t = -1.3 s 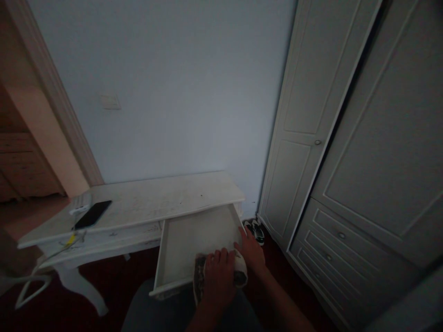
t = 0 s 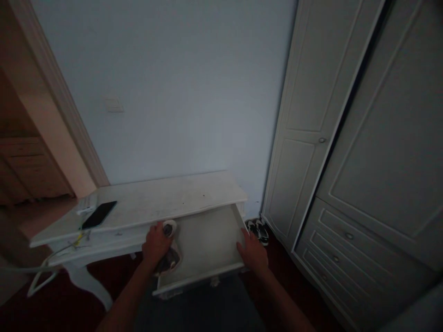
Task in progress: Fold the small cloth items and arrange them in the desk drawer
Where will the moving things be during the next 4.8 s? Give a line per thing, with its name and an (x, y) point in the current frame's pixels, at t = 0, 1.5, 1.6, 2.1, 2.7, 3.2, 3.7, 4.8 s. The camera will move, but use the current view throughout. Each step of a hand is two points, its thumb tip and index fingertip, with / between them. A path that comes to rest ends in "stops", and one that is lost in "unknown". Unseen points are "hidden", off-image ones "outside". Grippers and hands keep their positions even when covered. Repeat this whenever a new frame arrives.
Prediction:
cream cloth with dark pattern: (168, 249) (193, 244) (199, 240) (226, 238) (177, 258) (226, 232) (233, 230) (176, 255)
left hand: (170, 232)/(165, 226) (198, 229)/(202, 222) (203, 226)/(206, 219) (233, 230)/(235, 223) (187, 256)/(199, 245) (228, 216)/(224, 214) (236, 220)/(233, 215) (186, 270)/(192, 272)
right hand: (240, 243)/(242, 230) (240, 244)/(240, 228) (240, 244)/(240, 228) (242, 245)/(238, 229) (244, 241)/(240, 232) (242, 245)/(237, 236) (241, 249)/(236, 240) (243, 241)/(242, 235)

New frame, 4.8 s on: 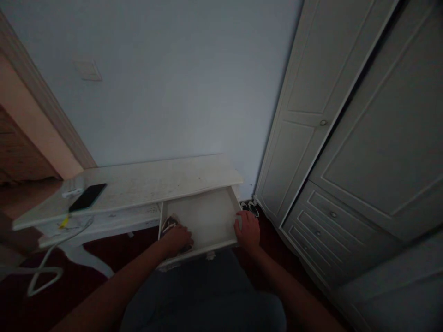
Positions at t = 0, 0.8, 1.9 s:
cream cloth with dark pattern: (173, 233) (174, 234) (197, 236)
left hand: (183, 246)/(188, 248) (184, 245)/(189, 246) (203, 212)/(204, 207)
right hand: (238, 220)/(237, 215) (238, 220)/(237, 216) (212, 216)/(211, 198)

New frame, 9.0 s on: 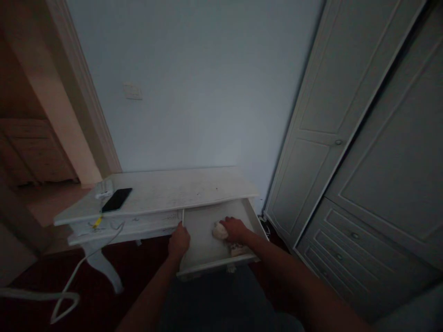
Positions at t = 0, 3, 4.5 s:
cream cloth with dark pattern: (226, 235) hidden (240, 259)

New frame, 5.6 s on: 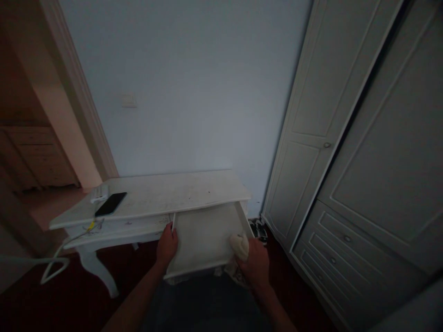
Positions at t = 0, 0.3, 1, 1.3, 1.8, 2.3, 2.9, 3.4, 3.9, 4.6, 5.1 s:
cream cloth with dark pattern: (238, 255) (181, 275) (220, 260) (181, 272) (220, 261) (215, 267) (189, 270) (234, 259) (196, 271) (238, 214) (246, 229)
right hand: (239, 253)/(243, 244) (183, 282)/(189, 258) (220, 258)/(224, 248) (183, 282)/(188, 259) (219, 258)/(223, 247) (213, 260)/(212, 247) (183, 271)/(185, 258) (228, 254)/(227, 249) (191, 271)/(193, 254) (239, 207)/(244, 201) (248, 222)/(249, 217)

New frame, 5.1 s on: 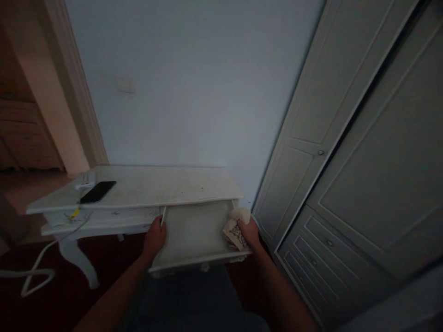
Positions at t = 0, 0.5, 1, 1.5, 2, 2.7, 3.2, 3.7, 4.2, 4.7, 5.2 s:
cream cloth with dark pattern: (236, 229) (244, 235) (199, 261) (233, 259) (181, 268) (174, 266) (224, 258) (170, 266) (199, 260) (185, 252) (175, 252)
left hand: (163, 223)/(165, 218) (163, 223)/(164, 218) (163, 223)/(164, 218) (164, 222)/(165, 218) (164, 223)/(165, 219) (163, 223)/(165, 220) (164, 222)/(165, 219) (163, 223)/(164, 220) (163, 223)/(165, 219) (168, 226)/(169, 217) (169, 257)/(169, 239)
right hand: (239, 221)/(240, 217) (244, 221)/(239, 225) (194, 262)/(200, 246) (229, 251)/(230, 239) (181, 264)/(184, 246) (174, 271)/(180, 249) (224, 248)/(227, 237) (169, 269)/(175, 247) (197, 259)/(202, 243) (181, 254)/(185, 232) (188, 266)/(193, 235)

